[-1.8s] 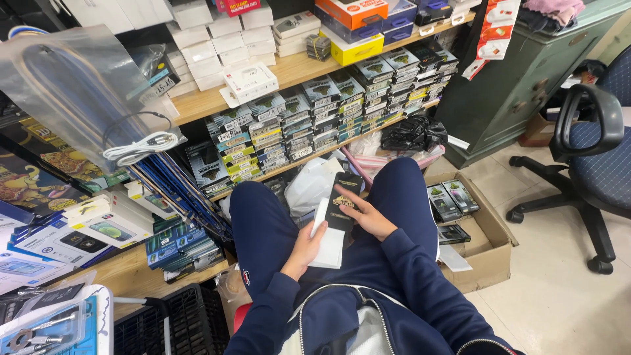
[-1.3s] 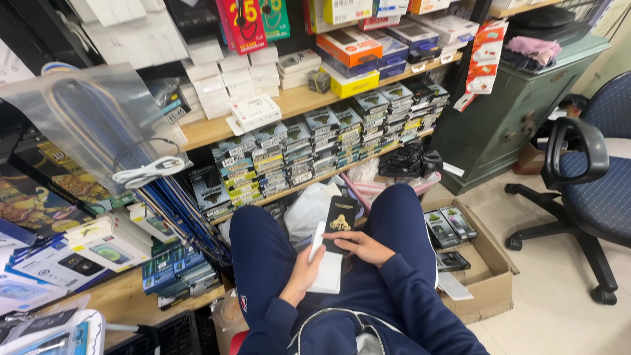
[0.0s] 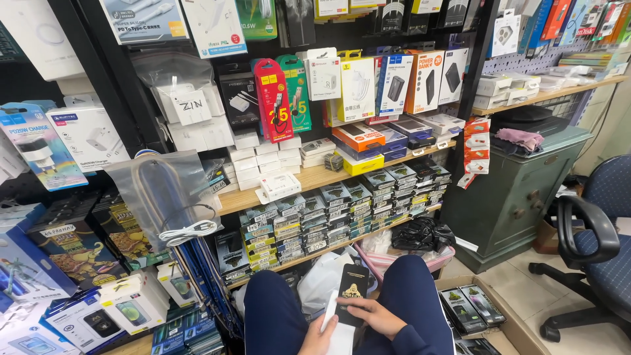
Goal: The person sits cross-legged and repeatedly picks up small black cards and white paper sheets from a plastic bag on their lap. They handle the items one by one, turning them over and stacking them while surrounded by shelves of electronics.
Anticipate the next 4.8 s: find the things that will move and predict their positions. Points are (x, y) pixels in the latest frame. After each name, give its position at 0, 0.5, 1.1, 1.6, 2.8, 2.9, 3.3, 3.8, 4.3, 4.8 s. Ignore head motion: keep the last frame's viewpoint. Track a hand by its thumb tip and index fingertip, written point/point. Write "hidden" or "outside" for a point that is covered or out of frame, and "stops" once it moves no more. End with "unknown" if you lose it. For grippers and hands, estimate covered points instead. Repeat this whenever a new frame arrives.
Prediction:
right hand: (347, 307)/(336, 301) (346, 313)/(333, 304) (350, 301)/(343, 283) (356, 286)/(358, 268) (339, 311)/(331, 300) (342, 318)/(333, 311) (344, 309)/(335, 302) (360, 290)/(366, 265) (344, 316)/(337, 318) (355, 292)/(349, 289)

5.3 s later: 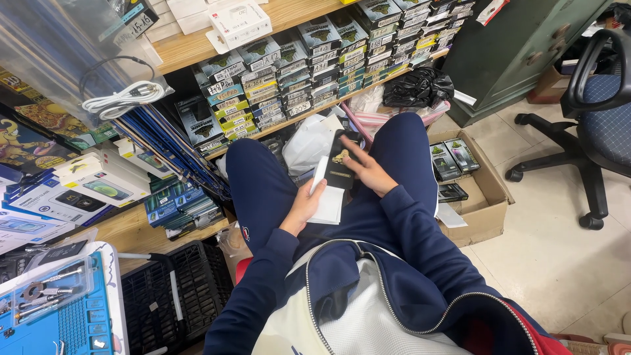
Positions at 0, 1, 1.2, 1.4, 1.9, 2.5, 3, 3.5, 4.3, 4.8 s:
right hand: (346, 157)/(343, 137) (338, 168)/(332, 149) (330, 182)/(320, 175) (342, 163)/(337, 143) (331, 180)/(321, 161) (345, 157)/(357, 125) (332, 184)/(320, 179) (345, 160)/(350, 130) (350, 152)/(359, 125) (331, 188)/(320, 176)

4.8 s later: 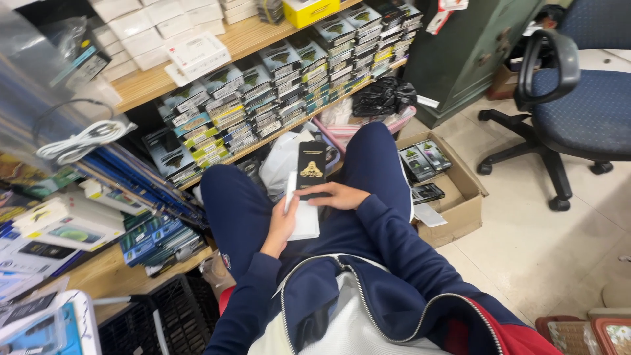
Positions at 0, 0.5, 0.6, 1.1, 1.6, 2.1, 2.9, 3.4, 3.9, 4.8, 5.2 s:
right hand: (306, 205)/(294, 194) (320, 169)/(322, 142) (313, 179)/(311, 150) (307, 189)/(296, 184) (314, 174)/(308, 153) (311, 184)/(300, 180) (309, 195)/(300, 196) (326, 165)/(331, 138) (312, 187)/(300, 182) (307, 196)/(302, 198) (313, 175)/(310, 184)

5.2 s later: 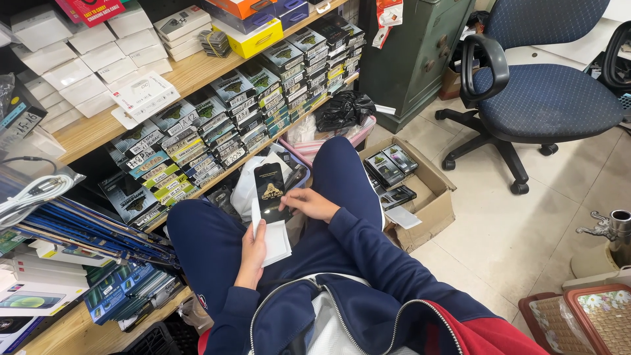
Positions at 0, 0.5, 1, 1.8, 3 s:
black screen protector with gold logo: (271, 192) (284, 197) (284, 195) (277, 202) (287, 176)
right hand: (280, 198)/(278, 207) (284, 189)/(281, 165) (277, 202)/(272, 186) (274, 204)/(272, 197) (290, 183)/(289, 176)

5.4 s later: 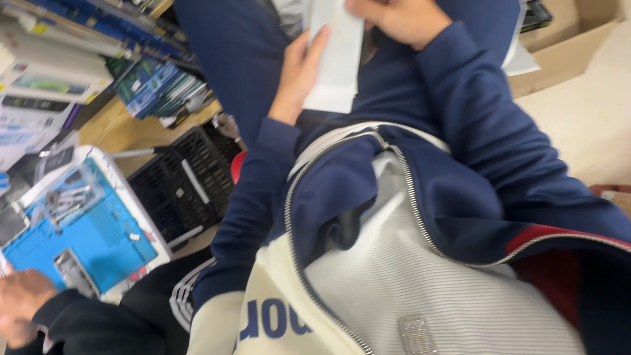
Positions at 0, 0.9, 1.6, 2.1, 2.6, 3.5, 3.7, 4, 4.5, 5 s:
bunch of white paper sleeves: (333, 57) (336, 50) (336, 48) (343, 76) (338, 46) (346, 22) (347, 22) (346, 20) (346, 14) (337, 9)
left hand: (326, 31)/(336, 35) (326, 34)/(345, 41) (328, 38)/(344, 44) (324, 53)/(325, 60) (331, 38)/(316, 4) (344, 31)/outside (353, 43)/outside (348, 36)/outside (323, 16)/(330, 5) (319, 15)/outside
right hand: (349, 9)/(352, 22) outside (516, 76)/(520, 68) unknown

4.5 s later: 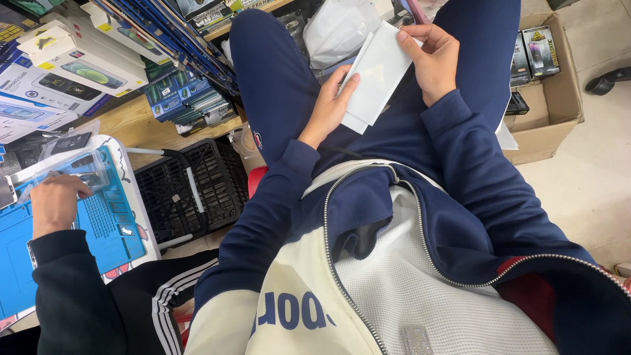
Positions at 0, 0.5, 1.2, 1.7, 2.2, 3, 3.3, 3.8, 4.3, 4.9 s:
bunch of white paper sleeves: (376, 78) (370, 73) (375, 76) (372, 74) (371, 77) (352, 64) (351, 63) (359, 91) (347, 83) (350, 87)
black screen protector with gold logo: hidden hidden hidden hidden hidden (439, 8) (407, 30) (393, 43) (373, 31) (378, 36)
left hand: (358, 76)/(364, 69) (356, 75)/(345, 46) (368, 85)/(369, 78) (369, 85)/(369, 77) (369, 85)/(369, 78) (346, 69)/(347, 64) (347, 69)/(349, 72) (363, 80)/(365, 82) (351, 71)/(352, 82) (354, 74)/(355, 83)
right hand: (398, 34)/(401, 33) (400, 34)/(397, 33) (414, 22)/(413, 46) (400, 33)/(400, 38) (397, 39)/(395, 45) (473, 1)/outside (434, 12)/(429, 12) (401, 30)/outside (366, 83)/(349, 60) (372, 73)/(360, 45)

